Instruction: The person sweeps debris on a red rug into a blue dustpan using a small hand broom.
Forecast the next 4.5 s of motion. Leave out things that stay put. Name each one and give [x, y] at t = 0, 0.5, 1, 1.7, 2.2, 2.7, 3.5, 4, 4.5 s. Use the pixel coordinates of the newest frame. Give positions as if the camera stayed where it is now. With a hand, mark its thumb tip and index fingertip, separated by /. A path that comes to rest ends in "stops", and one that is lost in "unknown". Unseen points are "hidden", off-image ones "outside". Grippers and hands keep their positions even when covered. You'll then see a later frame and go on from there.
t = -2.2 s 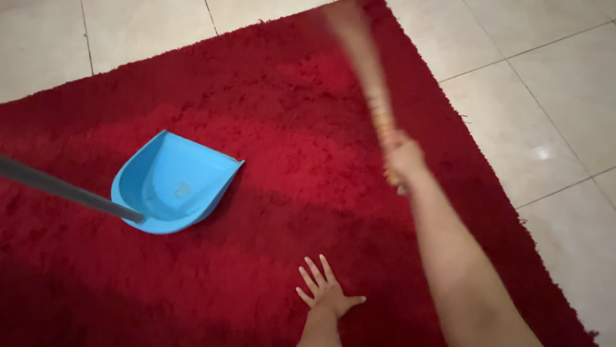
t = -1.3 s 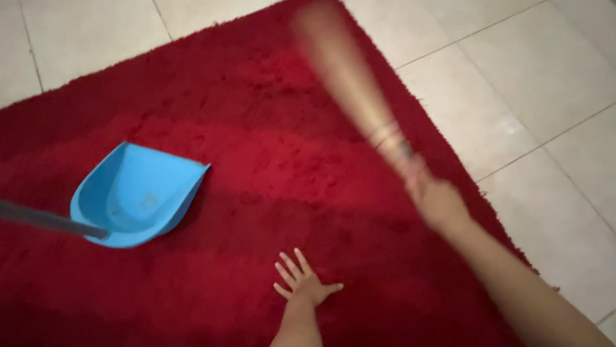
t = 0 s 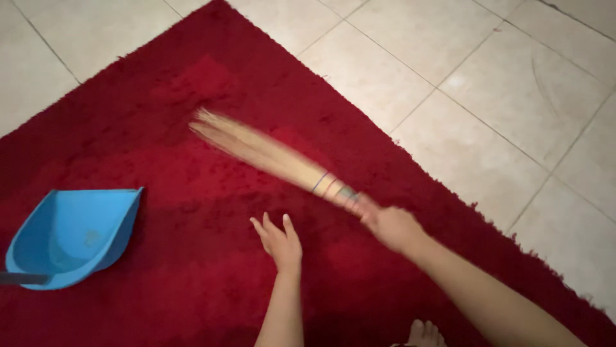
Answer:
small straw hand broom: [294, 169] [317, 156] [257, 179] [319, 263] [311, 227] [336, 182] [283, 255] [292, 253] [308, 206]
left hand: [286, 215]/[263, 212] [296, 214]/[279, 209] [288, 196]/[289, 196] [333, 192]/[294, 187] [345, 197]/[315, 184] [356, 201]/[328, 186] [360, 197]/[337, 183] [353, 197]/[333, 183] [361, 200]/[345, 185]
right hand: [369, 202]/[374, 188] [384, 193]/[399, 196] [347, 246]/[349, 218] [365, 264]/[367, 255] [363, 248]/[363, 242] [381, 221]/[386, 220] [352, 224]/[346, 222] [348, 237]/[345, 223] [353, 216]/[351, 205]

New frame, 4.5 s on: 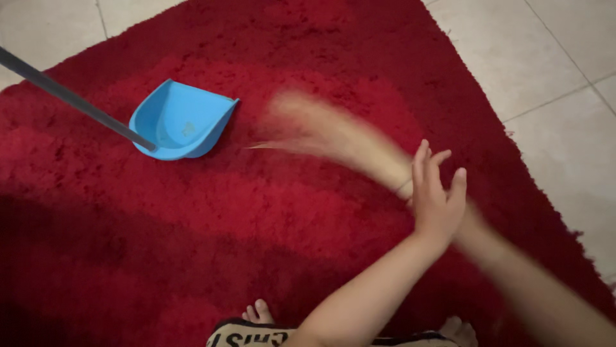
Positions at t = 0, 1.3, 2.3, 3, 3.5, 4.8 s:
small straw hand broom: [385, 166] [432, 127] [435, 83] [499, 171] [605, 207] [563, 184]
left hand: [463, 170]/[448, 151] [431, 158]/[418, 144] [438, 158]/[427, 146] [500, 198]/[496, 180] [506, 199]/[501, 183] [494, 202]/[489, 188]
right hand: [431, 190]/[431, 179] [426, 166]/[427, 171] [434, 125]/[439, 113] [516, 209]/[524, 208] [563, 243]/[582, 235] [539, 209]/[549, 214]

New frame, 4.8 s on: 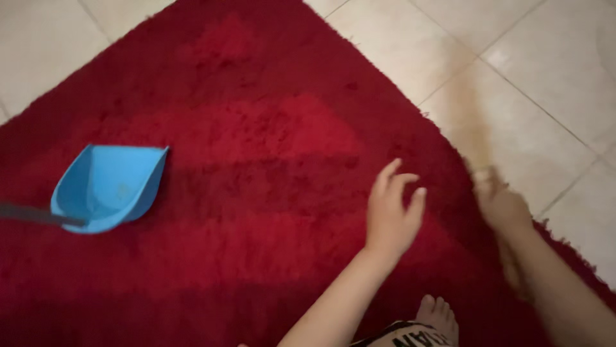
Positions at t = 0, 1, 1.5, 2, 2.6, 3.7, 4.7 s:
small straw hand broom: [476, 154] [298, 178] [418, 105] [334, 161] [445, 127] [217, 116] [337, 122]
left hand: [421, 191]/[414, 178] [317, 190]/[317, 183] [308, 185]/[298, 190] [300, 183]/[300, 185] [302, 189]/[306, 189] [269, 162]/[278, 168] [316, 173]/[317, 187]
right hand: [463, 181]/[473, 182] [365, 252]/[358, 201] [434, 176]/[448, 151] [405, 204]/[406, 179] [439, 188]/[447, 167] [365, 226]/[364, 187] [386, 235]/[378, 215]

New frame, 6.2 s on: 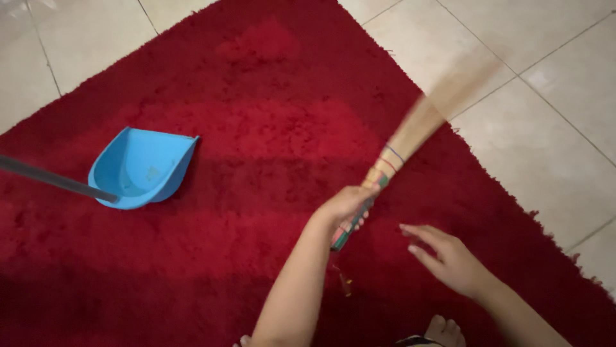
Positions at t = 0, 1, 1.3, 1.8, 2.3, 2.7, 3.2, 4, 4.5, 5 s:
small straw hand broom: [409, 137] [331, 196] [475, 121] [374, 147] [364, 172] [354, 178] [378, 151] [390, 88] [483, 62] [349, 82]
left hand: [368, 181]/[367, 199] [376, 211]/[359, 218] [367, 207]/[342, 211] [367, 206]/[347, 207] [367, 202]/[351, 202] [363, 204]/[352, 204] [367, 203]/[353, 202] [361, 195]/[346, 192] [350, 195]/[330, 193] [352, 195]/[333, 194]
right hand: [412, 250]/[402, 227] [412, 247]/[407, 225] [465, 208]/[480, 192] [431, 217]/[439, 199] [428, 230]/[429, 202] [420, 222]/[426, 200] [432, 206]/[439, 179] [415, 179]/[430, 131] [444, 140]/[449, 120] [396, 153]/[397, 140]

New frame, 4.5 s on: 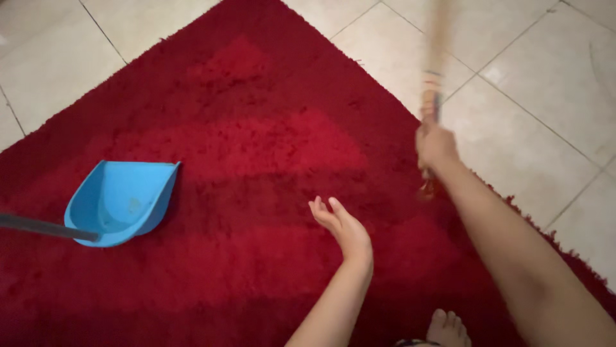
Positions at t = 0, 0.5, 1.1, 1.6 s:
small straw hand broom: [436, 63] [318, 93] [374, 95] [414, 97]
left hand: [331, 198]/[312, 199] [333, 198]/[315, 200] [330, 197]/[314, 197] [338, 194]/[324, 192]
right hand: [413, 136]/[414, 118] [370, 154]/[370, 142] [394, 147]/[394, 129] [416, 167]/[419, 156]

